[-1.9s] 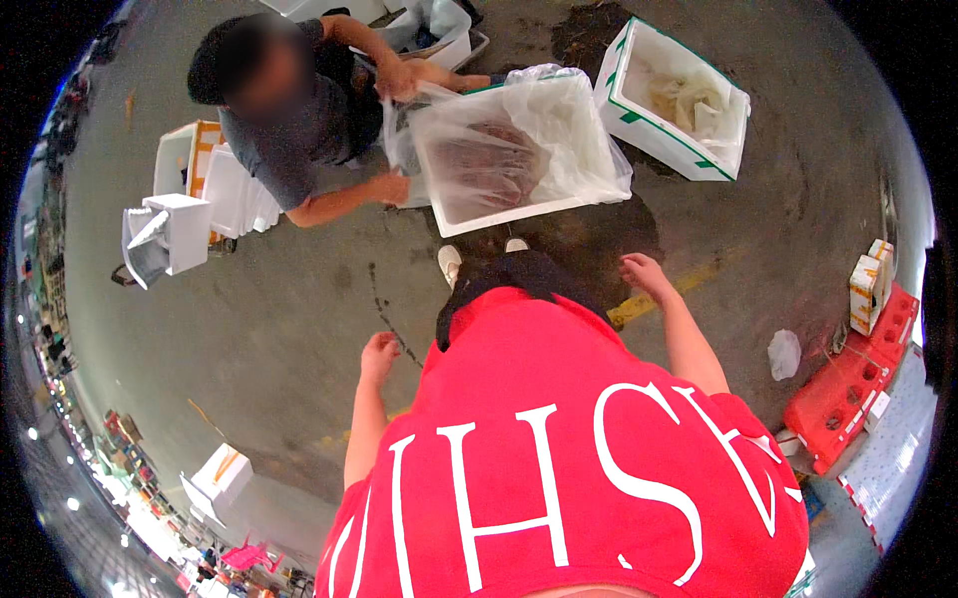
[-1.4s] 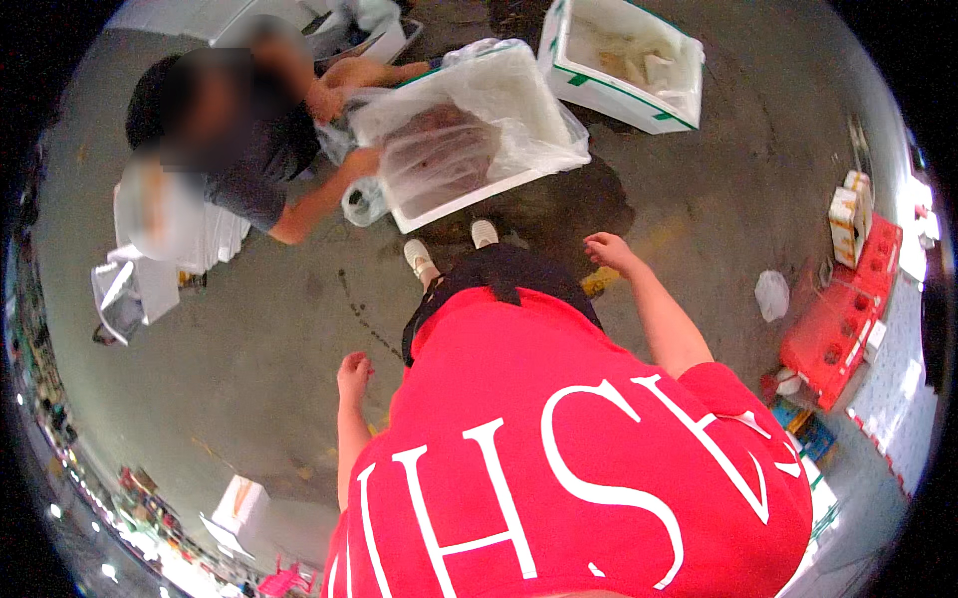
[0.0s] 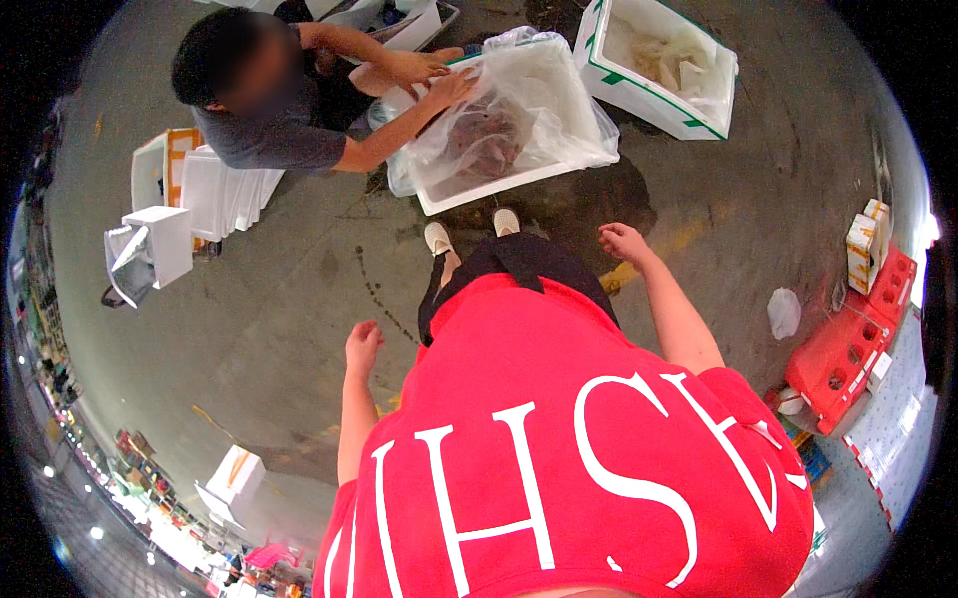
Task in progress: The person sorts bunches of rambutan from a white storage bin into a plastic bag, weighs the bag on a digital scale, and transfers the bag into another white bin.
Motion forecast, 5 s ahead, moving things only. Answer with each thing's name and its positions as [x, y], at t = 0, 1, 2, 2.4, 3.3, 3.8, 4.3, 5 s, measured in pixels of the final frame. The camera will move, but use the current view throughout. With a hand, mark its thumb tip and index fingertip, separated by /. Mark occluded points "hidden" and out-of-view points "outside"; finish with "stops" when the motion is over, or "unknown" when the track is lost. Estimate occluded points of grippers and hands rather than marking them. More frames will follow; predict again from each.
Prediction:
clear plastic bag: [472, 138] [472, 138] [472, 138] [472, 138] [472, 138] [446, 130] [455, 136] [487, 136]
left hand: [374, 327]/[373, 321] [373, 323]/[372, 316] [376, 326]/[374, 320] [371, 327]/[368, 318] [344, 230]/[343, 219] [455, 199]/[460, 199] [464, 164]/[469, 159] [494, 149]/[500, 141]
right hand: [603, 232]/[599, 230] [601, 242]/[596, 240] [600, 238]/[595, 235] [596, 231]/[592, 230] [488, 159]/[501, 145] [499, 169]/[496, 166] [482, 138]/[469, 140] [527, 147]/[523, 127]

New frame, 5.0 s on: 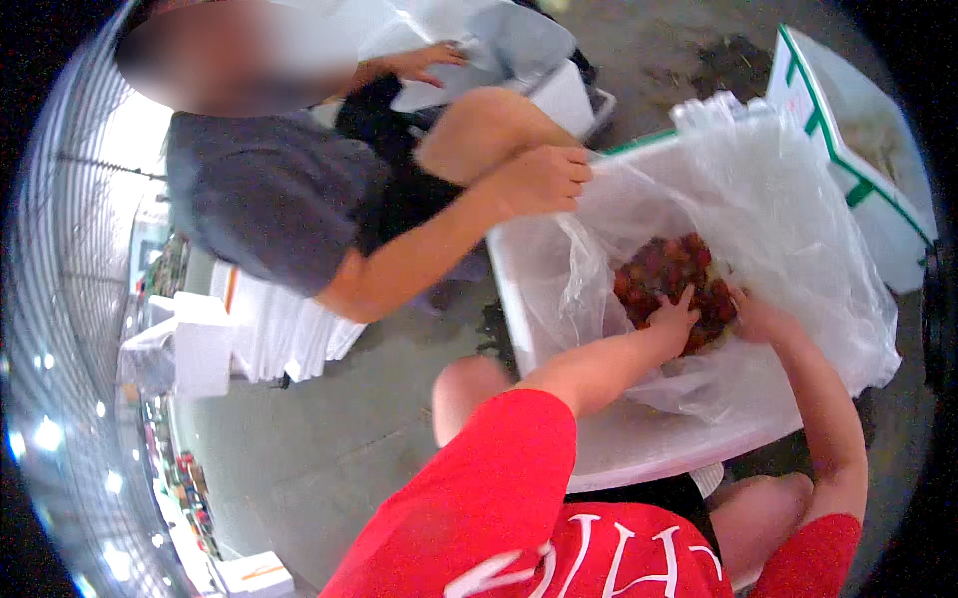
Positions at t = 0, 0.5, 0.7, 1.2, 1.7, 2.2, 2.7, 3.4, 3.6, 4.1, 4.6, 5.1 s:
clear plastic bag: [666, 306] [637, 308] [661, 330] [678, 325] [658, 313] stops
rambutan bunch with long stems: hidden [627, 284] [652, 298] [652, 304] [646, 327] [620, 321] [658, 299] [716, 269] [723, 248] [742, 249] [737, 249] [691, 252]
left hand: [680, 335]/[688, 317] [625, 317]/[651, 285] [645, 329]/[670, 298] [666, 343]/[680, 255] [664, 349]/[684, 270] [655, 316]/[658, 275] [672, 311]/[672, 251] [664, 289]/[658, 216] [634, 314]/[639, 300] [665, 288]/[661, 267] [650, 246]/[657, 223] [654, 214]/[666, 186]
right hand: [736, 329]/[727, 287] [711, 353]/[711, 334] [721, 363]/[722, 335] [713, 324]/[715, 302] [712, 305]/[716, 299] [718, 281]/[717, 277] [725, 268]/[704, 240] [753, 223]/[746, 222] [753, 210]/[747, 209] [765, 203]/[751, 198] [741, 203]/[727, 209] [694, 242]/[689, 221]

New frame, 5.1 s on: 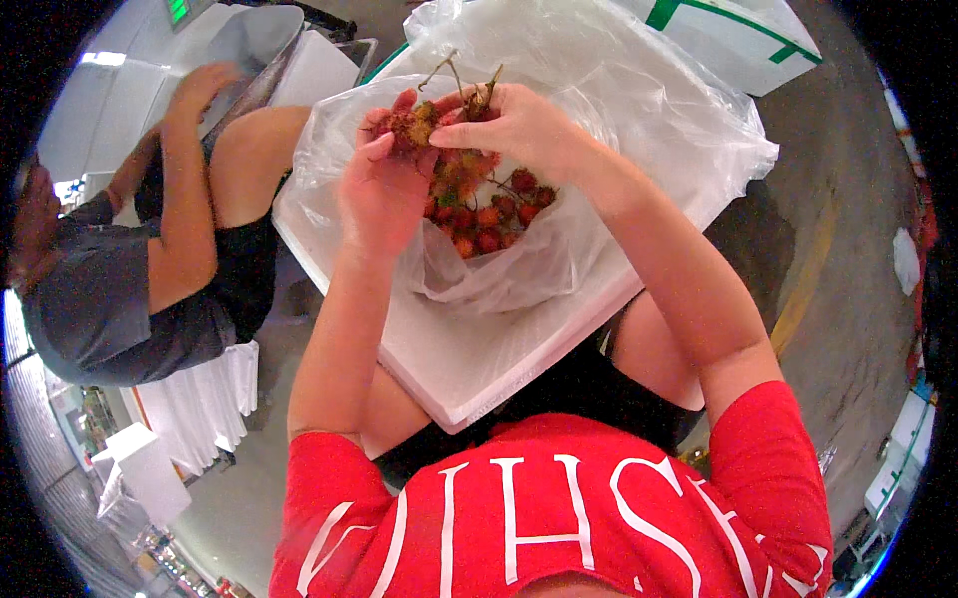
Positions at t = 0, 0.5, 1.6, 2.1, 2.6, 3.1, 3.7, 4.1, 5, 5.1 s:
clear plastic bag: [472, 224] [472, 224] [472, 224] [472, 224] [463, 207] [428, 213] [434, 209] [455, 232] [434, 235] [443, 226]
rambutan bunch with long stems: [449, 149] [483, 119] [509, 121] [497, 128] [420, 28] [212, 45] hidden hidden hidden hidden
small rambutan bunch: hidden [468, 216] [415, 170] [205, 84] hidden hidden hidden hidden hidden hidden
red-orange rambutan bunch: hidden hidden hidden hidden hidden hidden hidden [460, 258] [463, 222] [479, 217]
left hand: [381, 138]/[383, 106] [492, 184]/[490, 155] [383, 155]/[402, 117] [191, 51]/[185, 56] [416, 307]/[416, 297] [414, 300]/[404, 288] [416, 283]/[416, 260] [409, 309]/[417, 302] [412, 307]/[410, 306] [424, 299]/[422, 298]
right hand: [440, 139]/[438, 122] [471, 84]/[468, 98] [504, 47]/[494, 66] [497, 63]/[483, 73] outside [188, 17]/[202, 26] [465, 223]/[467, 223] [508, 326]/[507, 324] [478, 242]/[456, 215] [487, 231]/[469, 200]

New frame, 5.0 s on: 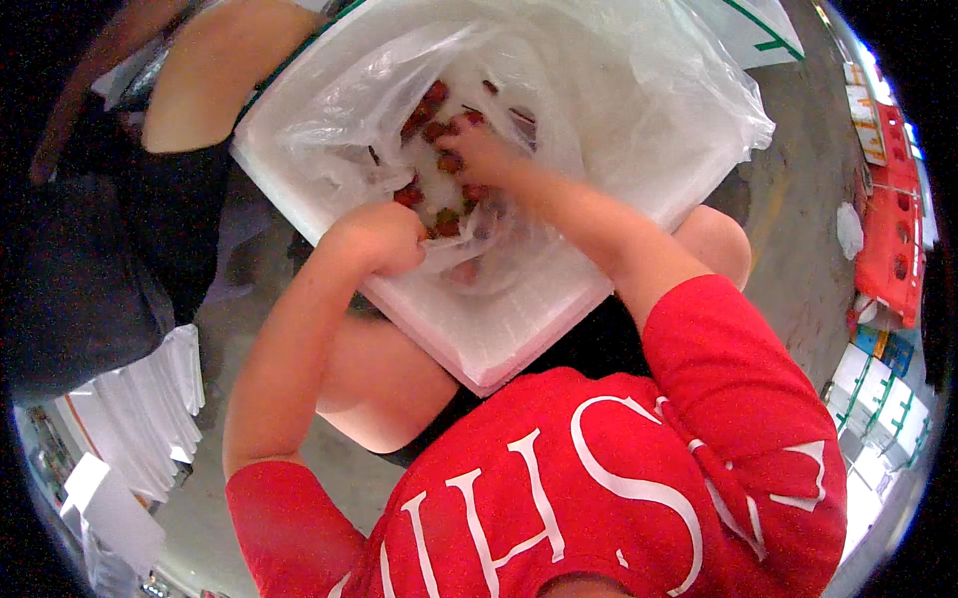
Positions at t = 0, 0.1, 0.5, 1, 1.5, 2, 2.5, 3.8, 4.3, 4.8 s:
clear plastic bag: [449, 164] [462, 155] [450, 154] [455, 154] [472, 179] [472, 179] [465, 165] [463, 157] [471, 160] [409, 116]
red-orange rambutan bunch: [457, 157] [480, 151] [462, 145] [548, 76] [602, 89] [612, 50] hidden hidden hidden hidden
red rambutan bunch: hidden hidden hidden hidden hidden hidden hidden [529, 154] [542, 138] [520, 91]
left hand: [411, 252]/[403, 252] [426, 242]/[418, 242] [420, 239]/[415, 236] [420, 242]/[413, 236] [479, 162]/[477, 143] [465, 171]/[464, 155] [452, 231]/[441, 222] [435, 238]/[432, 218] [441, 232]/[438, 215] [441, 205]/[435, 152]
right hand: [463, 181]/[437, 152] [477, 168]/[457, 135] [481, 188]/[444, 162] [600, 26]/[511, 22] [675, 46]/[540, 4] [663, 9]/outside unknown

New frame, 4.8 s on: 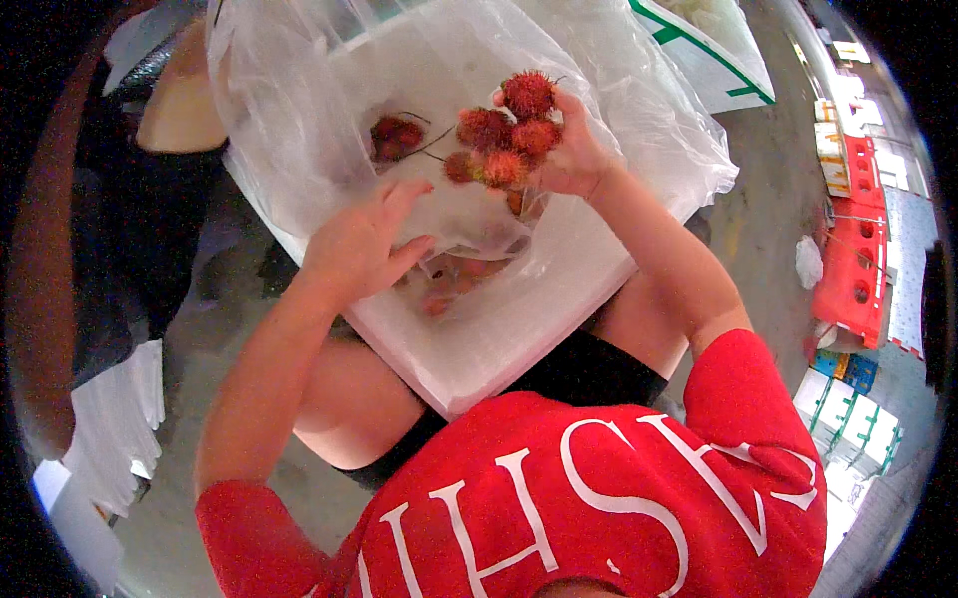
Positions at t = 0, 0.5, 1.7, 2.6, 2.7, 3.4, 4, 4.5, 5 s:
clear plastic bag: [412, 157] [412, 157] [412, 157] [412, 157] [398, 159] [432, 184] [461, 205] [468, 208] [424, 198]
red rambutan bunch: [506, 138] [475, 171] hidden hidden hidden hidden hidden hidden hidden
red and green rambutan bunch: hidden hidden hidden hidden hidden hidden [440, 257] [445, 250] [459, 208]
left hand: [425, 241]/[423, 189] [435, 196]/[420, 135] [425, 202]/[429, 212] [436, 197]/[438, 204] [432, 201]/[434, 206] [394, 280]/[401, 251] [396, 305]/[398, 299] [401, 295]/[401, 288] [397, 291]/[400, 278]
right hand: [546, 89]/[489, 107] [524, 133]/[455, 142] unknown

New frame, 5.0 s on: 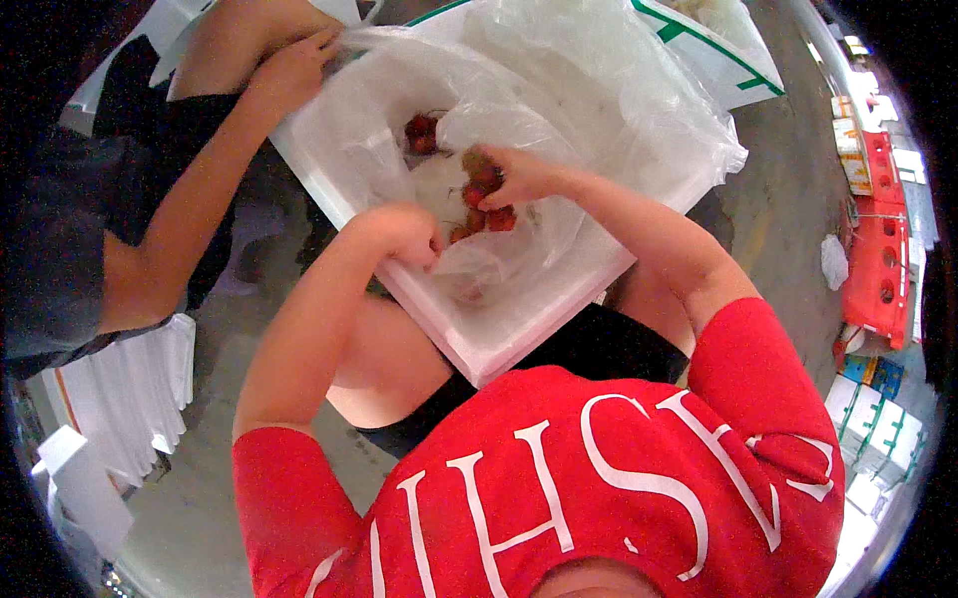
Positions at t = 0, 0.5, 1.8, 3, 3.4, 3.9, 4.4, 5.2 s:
clear plastic bag: [449, 172] [527, 187] [527, 187] [432, 153] [428, 165] [449, 179] [457, 188] [465, 189]
red and green rambutan bunch: [484, 191] [552, 131] [516, 118] outside hidden hidden hidden hidden
left hand: [426, 265]/[429, 256] [514, 244]/[489, 138] [473, 108]/[462, 77] [486, 256]/[490, 235] [480, 252]/[483, 246] [458, 265]/[451, 262] [471, 279]/[467, 279] [484, 281]/[483, 281]
right hand: [487, 208]/[471, 172] [602, 98]/[538, 82] [538, 131]/[543, 77] outside outside [509, 216]/[496, 213] [527, 211]/[514, 201] [568, 201]/[557, 191]

